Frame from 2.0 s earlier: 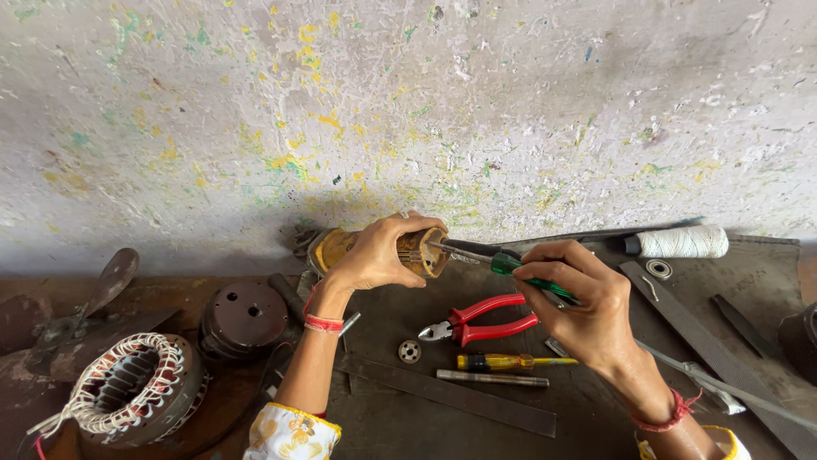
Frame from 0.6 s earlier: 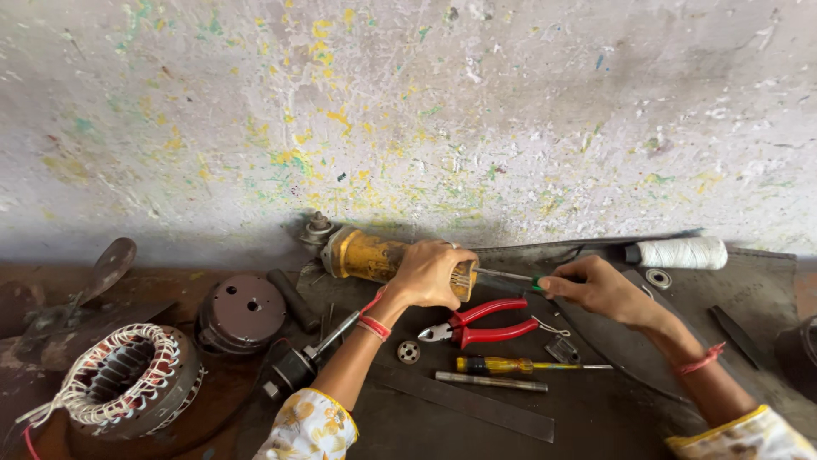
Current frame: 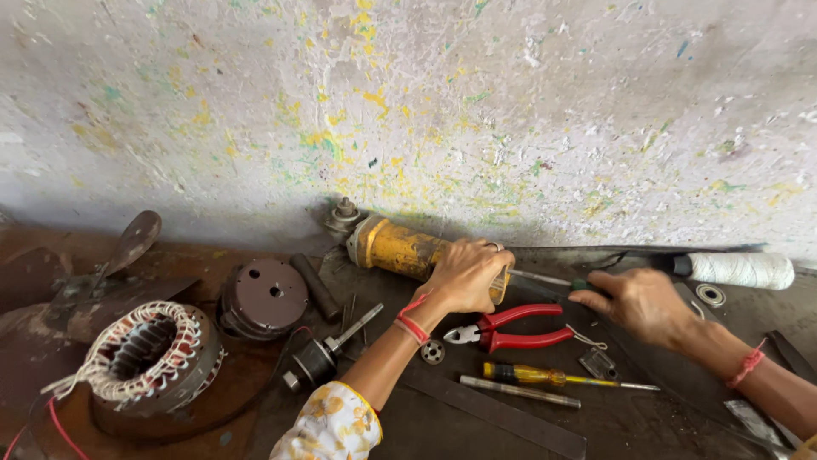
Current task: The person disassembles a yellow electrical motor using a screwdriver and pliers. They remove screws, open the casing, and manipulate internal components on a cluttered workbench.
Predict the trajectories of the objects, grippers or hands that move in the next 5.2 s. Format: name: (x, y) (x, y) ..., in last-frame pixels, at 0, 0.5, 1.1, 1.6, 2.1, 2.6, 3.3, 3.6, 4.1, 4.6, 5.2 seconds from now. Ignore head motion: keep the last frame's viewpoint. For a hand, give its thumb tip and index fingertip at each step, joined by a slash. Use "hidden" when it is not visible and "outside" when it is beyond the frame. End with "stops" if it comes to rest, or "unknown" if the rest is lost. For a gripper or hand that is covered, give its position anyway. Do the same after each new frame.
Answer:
left hand: (486, 304)/(504, 265) (486, 300)/(504, 261) (485, 298)/(500, 259) (486, 299)/(503, 261) (485, 295)/(501, 259) (487, 296)/(507, 259) (528, 272)/(523, 271) (528, 270)/(525, 266) (526, 274)/(523, 269) stops
right hand: (574, 300)/(594, 294) (593, 271)/(593, 298) (588, 275)/(586, 299) (585, 286)/(591, 275) (576, 288)/(590, 300) (572, 282)/(577, 276) (609, 282)/(619, 282) (632, 297)/(632, 283) (627, 298)/(620, 283) (613, 290)/(601, 290) (600, 292)/(601, 288)

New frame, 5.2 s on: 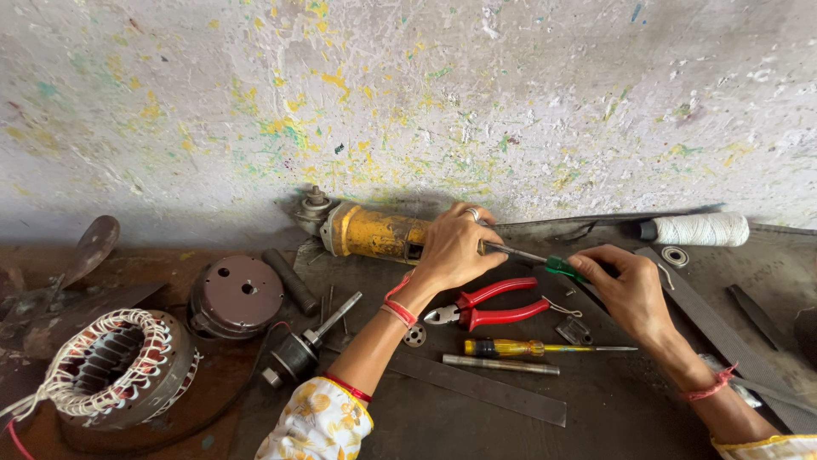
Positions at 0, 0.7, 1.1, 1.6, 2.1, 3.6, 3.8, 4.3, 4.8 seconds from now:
green-handled screwdriver: (555, 264) (556, 261) (556, 260) (555, 263) (553, 267) (583, 252) (559, 287) (547, 294) (542, 301)
left hand: (499, 256)/(495, 250) (502, 256)/(496, 245) (502, 264)/(499, 239) (496, 276)/(496, 221) (483, 274)/(495, 227) (437, 280)/(441, 227) (437, 276)/(444, 221) (442, 284)/(450, 230) (448, 293)/(460, 241)
right hand: (575, 264)/(576, 260) (571, 274)/(579, 253) (577, 267)/(580, 257) (572, 272)/(577, 253) (566, 282)/(574, 260) (590, 265)/(596, 245) (577, 297)/(582, 283) (558, 306)/(562, 293) (545, 306)/(570, 302)

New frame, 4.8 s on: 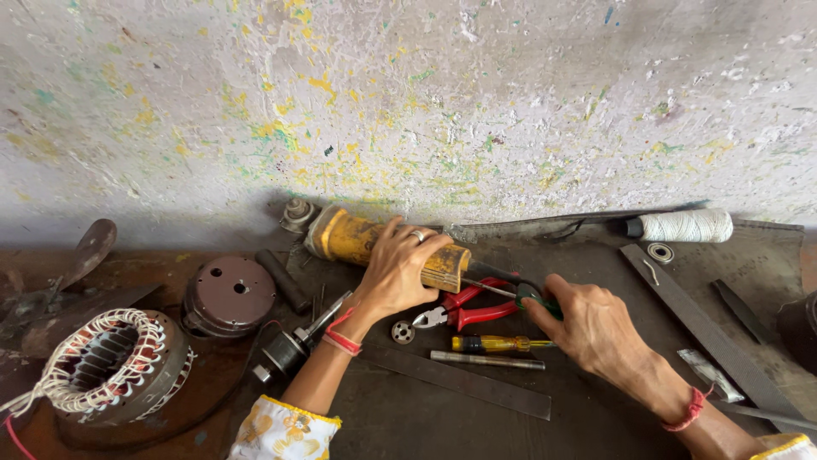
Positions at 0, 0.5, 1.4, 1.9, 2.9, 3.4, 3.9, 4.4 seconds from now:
green-handled screwdriver: (526, 298) (523, 288) (564, 253) (550, 265) (536, 253) (544, 246) (535, 325) (518, 310)
red-handled pliers: (467, 308) (467, 308) (480, 304) (464, 334) (446, 335) stops
yellow tester screwdriver: (513, 344) (513, 344) (513, 344) (504, 379) stops
short metal rod: (488, 360) (488, 360) (488, 360) (495, 388) stops
short flat metal strip: (448, 377) (448, 377) (448, 377) (446, 397) stops
left hand: (435, 292)/(445, 240) (433, 295)/(447, 239) (491, 327)/(478, 314) (480, 350)/(468, 343) (389, 254)/(412, 262) (371, 242)/(408, 239) (366, 246)/(398, 238) (367, 246)/(401, 240)
right hand: (529, 303)/(553, 299) (525, 298)/(542, 284) (572, 266)/(577, 252) (557, 278)/(562, 261) (527, 277)/(527, 276) (556, 270)/(553, 265) (546, 338)/(543, 316) (530, 329)/(531, 303)

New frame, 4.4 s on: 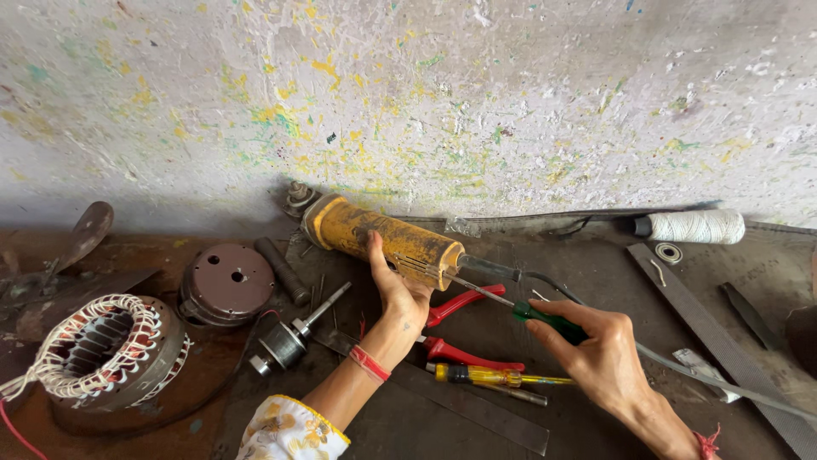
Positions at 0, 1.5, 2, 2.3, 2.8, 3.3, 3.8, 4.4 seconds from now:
left hand: (369, 238)/(404, 232) (376, 236)/(410, 232) (380, 235)/(416, 236) (377, 237)/(409, 234) (384, 236)/(412, 233) stops
right hand: (536, 329)/(537, 302) (536, 324)/(515, 297) (543, 291)/(531, 289) (533, 306)/(525, 280) (534, 300)/(529, 294) (530, 303)/(530, 273) (528, 338)/(512, 301) (535, 316)/(530, 287)

